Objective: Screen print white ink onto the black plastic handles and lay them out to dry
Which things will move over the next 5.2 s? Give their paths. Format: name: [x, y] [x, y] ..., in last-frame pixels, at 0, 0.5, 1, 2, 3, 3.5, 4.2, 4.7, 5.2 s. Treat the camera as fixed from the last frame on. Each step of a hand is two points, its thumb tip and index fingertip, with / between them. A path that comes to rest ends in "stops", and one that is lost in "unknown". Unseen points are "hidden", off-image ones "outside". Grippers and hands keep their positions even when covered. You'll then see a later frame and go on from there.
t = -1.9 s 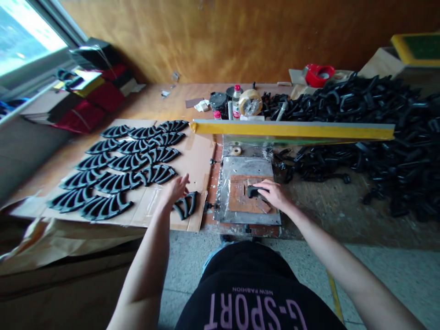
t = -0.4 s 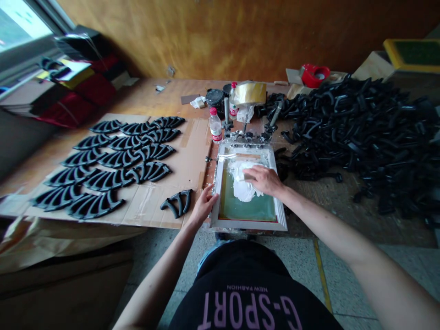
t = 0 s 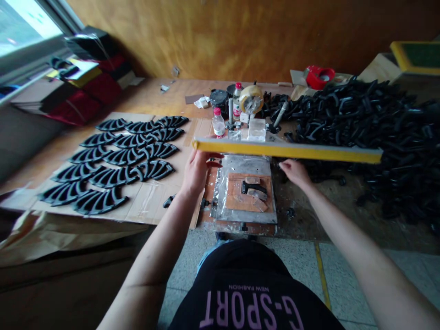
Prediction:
screen printing frame with yellow edge: [282, 150] [279, 131] [279, 131] [256, 186] [250, 187] [283, 143] [291, 131] stops
ink-covered squeegee: [257, 130] [257, 130] [257, 130] [257, 130] [253, 185] [257, 126] stops
black plastic handle: [253, 188] [224, 200] [166, 205] [165, 205] [165, 205] [165, 205] [165, 205] [165, 205] [155, 206]
black plastic handle: hidden hidden [286, 172] hidden hidden [250, 188] [158, 213] [162, 206] [155, 210]
black plastic handle: hidden hidden hidden hidden hidden hidden [289, 174] [280, 175] [246, 187]
left hand: [199, 139]/[215, 141] [222, 199]/[227, 203] [170, 206]/[171, 211] [213, 181]/[219, 178] [220, 194]/[218, 187] [200, 140]/[213, 137] [169, 207]/[181, 212] [172, 204]/[168, 211] [194, 205]/[184, 200]
right hand: [276, 165]/[277, 166] [253, 189]/[252, 190] [292, 169]/[288, 168] [283, 168]/[278, 166] [250, 191]/[246, 189] unknown

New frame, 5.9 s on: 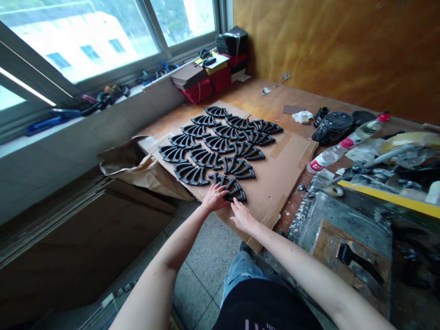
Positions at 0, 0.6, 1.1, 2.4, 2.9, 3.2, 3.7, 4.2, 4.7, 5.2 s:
left hand: [228, 203]/[230, 193] [230, 199]/[230, 184] [345, 245]/[358, 235] outside outside outside outside outside outside outside
right hand: [232, 219]/[230, 205] [260, 219]/[258, 212] outside outside outside outside outside outside outside outside

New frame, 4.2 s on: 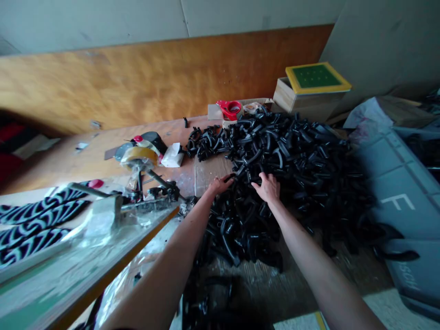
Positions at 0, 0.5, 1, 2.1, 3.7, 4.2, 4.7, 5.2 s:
screen printing frame with yellow edge: [86, 257] [86, 257] [86, 257] [139, 284] outside outside [98, 324] [119, 301]
ink-covered squeegee: [103, 218] [103, 218] [103, 218] [116, 287] [115, 203] [115, 203] [115, 203] [116, 311]
black plastic handle: [150, 281] [150, 281] [142, 284] hidden hidden outside stops
black plastic handle: hidden hidden hidden hidden [165, 270] [135, 290] hidden hidden
bunch of loose black handles: [244, 188] [242, 239] [187, 284] [128, 317] [128, 317] [128, 317] hidden hidden
left hand: [233, 183]/[228, 178] [235, 224]/[232, 218] [148, 320]/[163, 299] [76, 324]/[97, 292] unknown
right hand: [254, 183]/[259, 177] [255, 209]/[253, 201] [212, 245]/[217, 237] [122, 294]/[121, 293] [161, 279]/[158, 275] [139, 292]/[134, 288] [165, 258]/[168, 245] [122, 307]/[118, 312]

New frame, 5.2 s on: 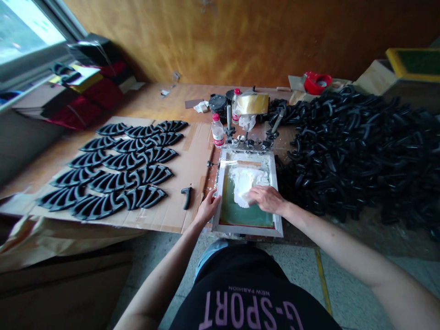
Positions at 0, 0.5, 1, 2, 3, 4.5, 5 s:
screen printing frame with yellow edge: [248, 192] [249, 193] [276, 139] [280, 140] [248, 191] [284, 144] [284, 144]
ink-covered squeegee: [250, 195] [250, 181] [250, 161] [251, 124] [248, 191] [254, 127] [254, 127]
black plastic handle: hidden hidden [251, 193] [181, 205] [181, 201] stops
black plastic handle: hidden hidden hidden [262, 187] hidden [196, 205] [187, 206]
black plastic handle: hidden hidden hidden hidden hidden [274, 193] [254, 191]
left hand: [220, 197]/[217, 191] [220, 195]/[217, 187] [199, 143]/[215, 146] [192, 177]/[190, 181] [220, 197]/[217, 189] [197, 198]/[201, 204] [189, 184]/[188, 194]
right hand: [255, 194]/[250, 197] [248, 188]/[243, 182] [264, 184]/[268, 185] [271, 192]/[264, 184] [251, 191]/[248, 193] [272, 193]/[265, 195] [264, 192]/[254, 186]

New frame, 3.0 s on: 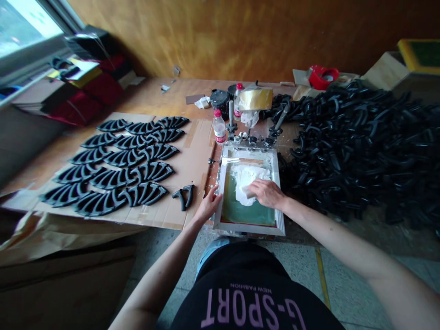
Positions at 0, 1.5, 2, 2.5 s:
screen printing frame with yellow edge: [250, 189] [289, 142] [289, 142] [257, 190]
ink-covered squeegee: [250, 190] [258, 124] stops
black plastic handle: hidden [198, 203] [189, 204] [175, 206]
black plastic handle: hidden [277, 193] [257, 191] hidden
left hand: [222, 195]/[219, 187] [199, 196]/[203, 203] [191, 182]/[190, 192] [213, 181]/[220, 180]
right hand: [254, 190]/[251, 192] [275, 192]/[267, 194] [267, 191]/[257, 184] [283, 176]/[277, 173]

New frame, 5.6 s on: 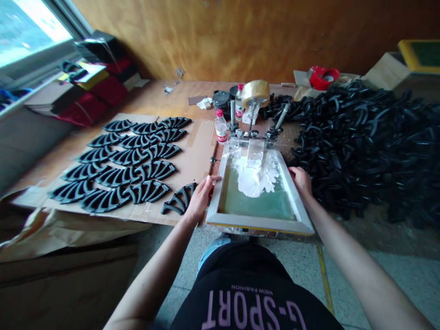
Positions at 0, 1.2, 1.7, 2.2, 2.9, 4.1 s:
screen printing frame with yellow edge: [258, 186] [263, 179] [279, 135] stops
black plastic handle: [193, 188] [193, 188] [193, 188] [193, 188] [190, 191] [195, 118]
black plastic handle: [186, 194] [186, 194] [186, 194] [186, 194] [177, 196] [179, 111]
black plastic handle: hidden hidden [239, 192] [165, 215] [164, 213] hidden
black plastic handle: hidden hidden hidden [292, 197] [248, 190] hidden
left hand: [212, 178]/[220, 176] [204, 162]/[218, 166] [241, 194]/[246, 201] [171, 209]/[180, 215] [195, 198]/[184, 197] [200, 131]/[196, 130]

